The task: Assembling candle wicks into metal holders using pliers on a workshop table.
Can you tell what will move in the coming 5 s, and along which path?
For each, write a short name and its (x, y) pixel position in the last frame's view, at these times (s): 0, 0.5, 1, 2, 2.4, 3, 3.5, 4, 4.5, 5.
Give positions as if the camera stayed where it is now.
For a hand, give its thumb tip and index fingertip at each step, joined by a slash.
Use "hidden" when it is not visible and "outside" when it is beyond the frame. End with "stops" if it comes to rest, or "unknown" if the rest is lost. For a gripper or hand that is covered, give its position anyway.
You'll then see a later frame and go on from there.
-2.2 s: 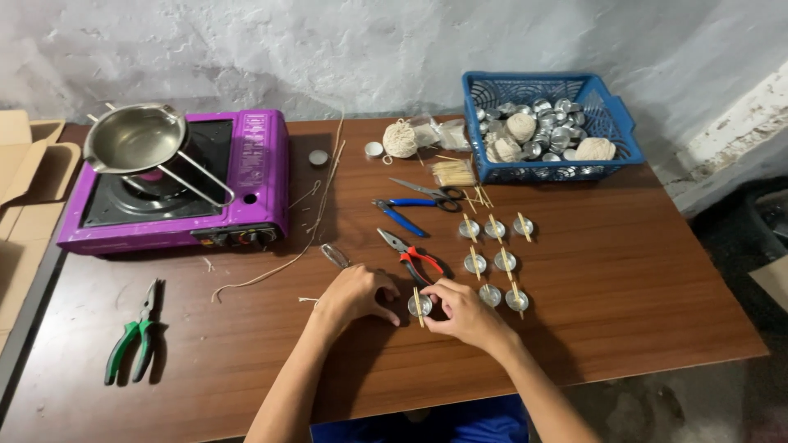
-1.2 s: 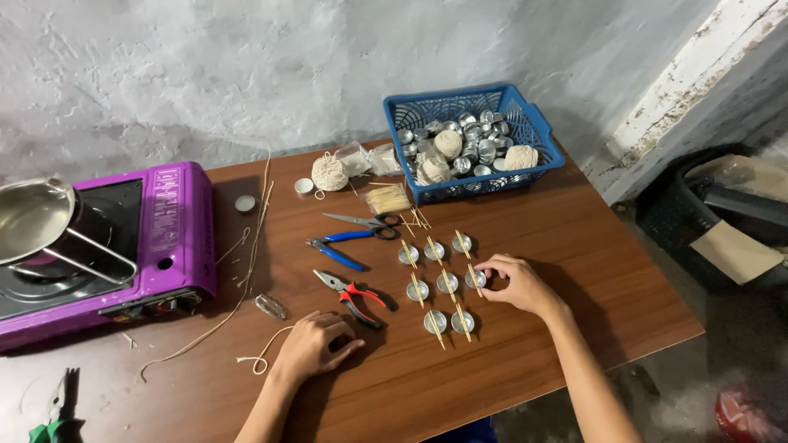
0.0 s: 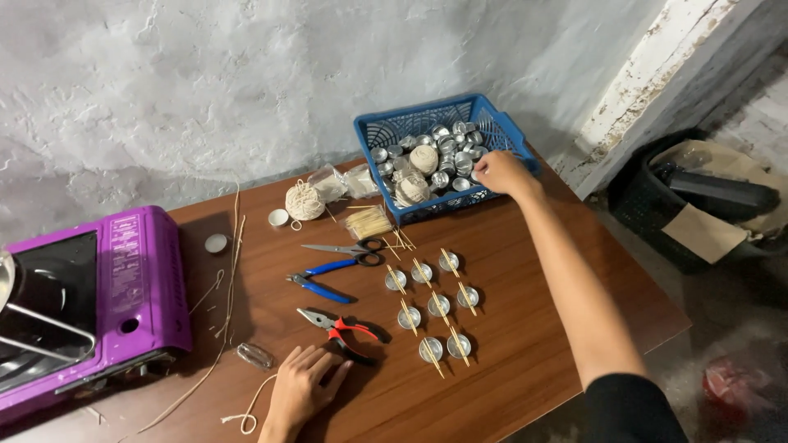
empty metal tealight cup: hidden hidden hidden hidden hidden (463, 172) (472, 150) (386, 304) (370, 351) (356, 393)
short length of white string: (249, 416) (249, 416) (249, 416) (249, 416) (249, 416) (249, 416) (249, 416) (259, 408) (270, 400) (282, 335)
left hand: (349, 360)/(336, 370) (348, 360)/(336, 369) (349, 361)/(339, 368) (351, 361)/(342, 366) (350, 361)/(339, 369) (350, 362)/(340, 368) (350, 358)/(338, 363) (311, 369)/(296, 331) (303, 352)/(295, 347) (284, 339)/(294, 331)
right hand: (476, 172)/(476, 172) (477, 184)/(481, 174) (475, 188)/(476, 176) (473, 185)/(463, 178) (459, 194)/(472, 187) (460, 193)/(461, 184) (466, 159)/(467, 145) (396, 306)/(384, 306) (352, 411)/(336, 374) (372, 261)/(362, 247)

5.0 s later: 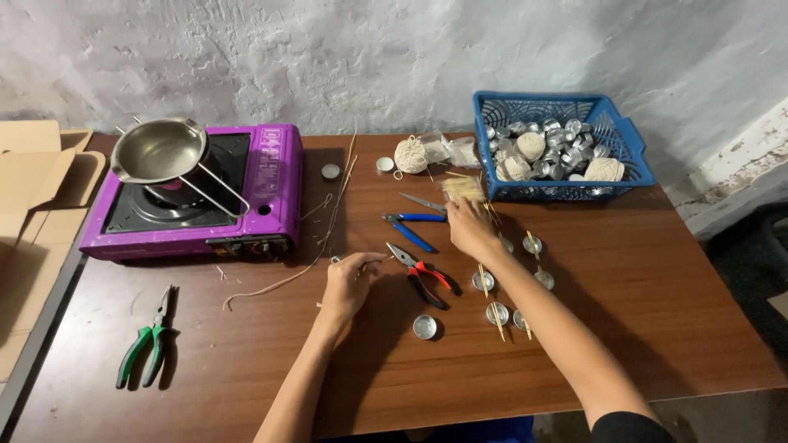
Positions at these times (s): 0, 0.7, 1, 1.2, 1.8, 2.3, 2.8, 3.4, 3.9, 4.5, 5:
black-handled scissors: (438, 207) (441, 206) (438, 210) (440, 209) (407, 275) (407, 284) (410, 289) (417, 286) (458, 205) (447, 206) (444, 206)
short length of white string: (369, 262) (369, 255) (369, 256) (369, 255) (375, 267) (376, 269) (378, 270) (351, 302) (333, 325) stops
left hand: (374, 264)/(384, 259) (373, 256)/(365, 251) (372, 257)/(374, 255) (369, 255)/(371, 253) (390, 265)/(368, 262) (392, 268)/(370, 258) (395, 273)/(373, 261) (389, 280)/(376, 264) (363, 292)/(359, 286) (367, 296)/(365, 286) (398, 297)/(394, 289)
right hand: (457, 227)/(450, 212) (450, 217)/(445, 207) (446, 223)/(444, 214) (446, 220)/(444, 211) (407, 317)/(405, 297) (396, 306)/(402, 306) (397, 310)/(406, 314) (411, 310)/(418, 308) (461, 233)/(467, 221) (452, 222)/(454, 216) (457, 214)/(454, 214)

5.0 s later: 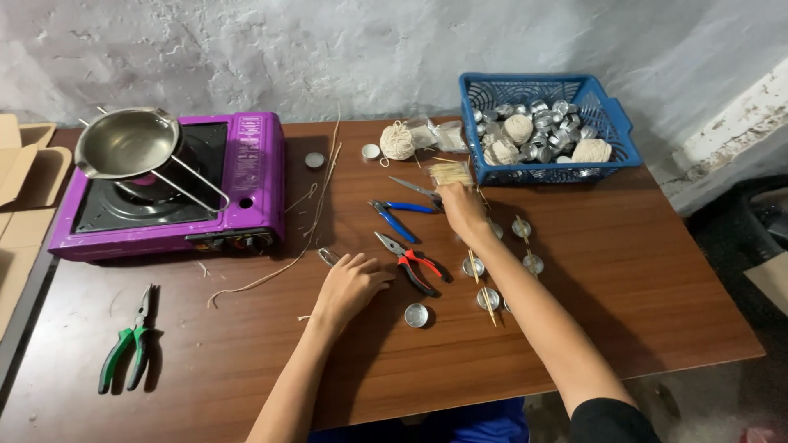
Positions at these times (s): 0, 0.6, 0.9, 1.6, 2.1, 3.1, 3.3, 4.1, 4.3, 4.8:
wooden toothpick: hidden hidden hidden hidden hidden hidden hidden hidden (403, 173) (369, 238)
left hand: (387, 287)/(383, 280) (393, 273)/(380, 272) (398, 275)/(381, 270) (332, 271)/(332, 254) (341, 264)/(336, 256) (350, 263)/(345, 257) (350, 263)/(344, 256) (349, 262)/(346, 254) (355, 255)/(350, 244) (372, 249)/(369, 244)
right hand: (444, 200)/(442, 201) (464, 229)/(459, 223) (405, 279)/(400, 267) (397, 284)/(395, 277) (426, 199)/(424, 198) (433, 170)/(434, 176) (431, 169)/(432, 175) (419, 166)/(423, 161) (403, 160)/(404, 162) (369, 234)/(367, 228)

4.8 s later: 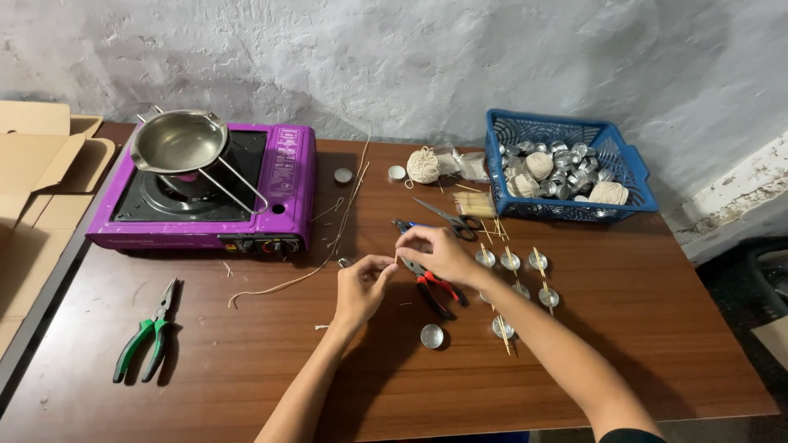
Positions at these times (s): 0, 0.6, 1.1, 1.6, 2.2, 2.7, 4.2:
wooden toothpick: (396, 256) (386, 251) (387, 251) (400, 259) (419, 273) (423, 275) (392, 294)
wooden toothpick: hidden hidden hidden (404, 260) (421, 275) (425, 276) (394, 295)
left hand: (399, 267)/(396, 262) (390, 262)/(387, 259) (390, 263)/(388, 258) (406, 269)/(404, 265) (421, 280)/(417, 275) (420, 277)/(419, 273) (356, 264)/(342, 268)
right hand: (398, 252)/(396, 246) (459, 198)/(460, 202) (452, 195)/(452, 197) (406, 255)/(404, 249) (416, 272)/(414, 263) (419, 282)/(415, 265) (401, 298)/(401, 297)

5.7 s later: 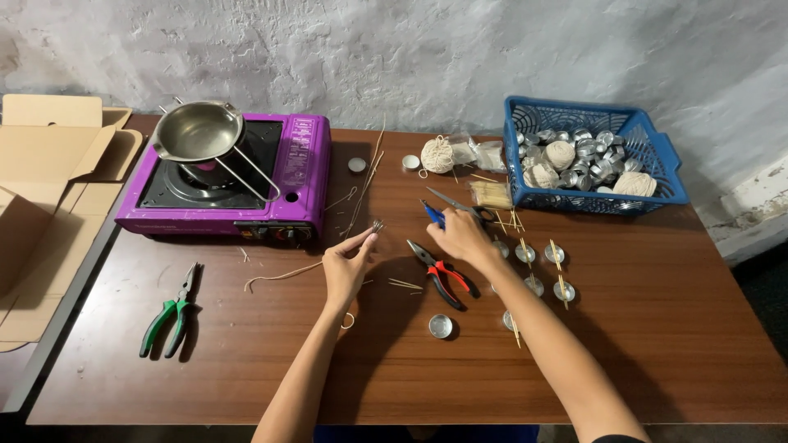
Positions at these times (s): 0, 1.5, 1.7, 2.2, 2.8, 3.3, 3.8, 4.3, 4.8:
blue-handled wire cutters: (437, 217) (421, 242) (412, 251) (406, 252) (408, 250) (412, 249) (407, 253) (408, 249) (414, 242)
small coil of metal wire: (374, 229) (358, 223) (370, 225) (372, 227) (378, 229) (376, 231) (378, 234) (380, 235) hidden
left hand: (378, 238)/(374, 227) (358, 227)/(354, 217) (371, 233)/(367, 222) (375, 235)/(370, 225) (377, 238)/(380, 225) (376, 236)/(382, 228) (373, 237)/(380, 229) (376, 239)/(381, 229) (367, 240)/(369, 230)
right hand: (432, 233)/(442, 233) (427, 243)/(417, 250) (413, 248)/(405, 256) (403, 247)/(400, 261) (403, 255)/(403, 244) (407, 257)/(409, 247) (404, 259)/(404, 248) (404, 255)/(405, 248) (412, 252)/(421, 236)

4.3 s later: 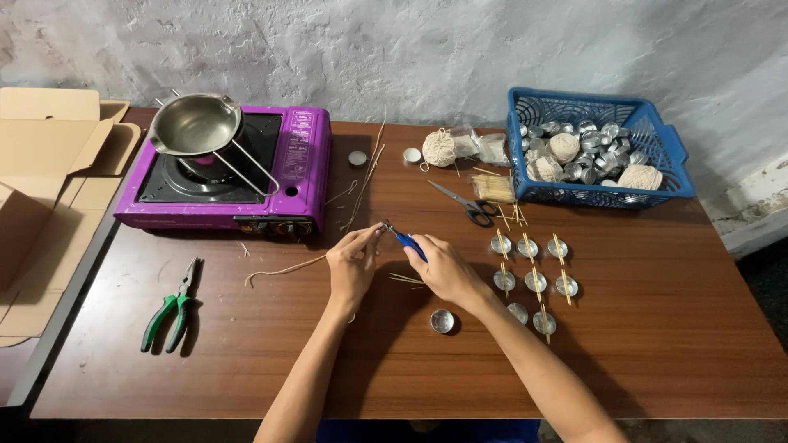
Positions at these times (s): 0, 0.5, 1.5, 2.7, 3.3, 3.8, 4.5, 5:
blue-handled wire cutters: (410, 244) (416, 236) (429, 221) (425, 214) stops
wooden toothpick: (406, 277) (406, 277) (406, 277) (399, 276) (420, 258) (430, 264) stops
wooden toothpick: (406, 281) (406, 281) (406, 281) (399, 278) (421, 260) (431, 266) stops
left hand: (378, 233)/(383, 224) (369, 234)/(371, 224) (377, 231)/(378, 225) (379, 234)/(380, 233) (408, 244)/(409, 240) (424, 258)/(424, 251) stops
right hand: (406, 249)/(408, 243) (414, 247)/(423, 230) (423, 234)/(430, 215) (406, 277)/(412, 275) (421, 268)/(423, 262) (425, 267)/(425, 261) (429, 262)/(426, 254) (433, 265)/(429, 255)

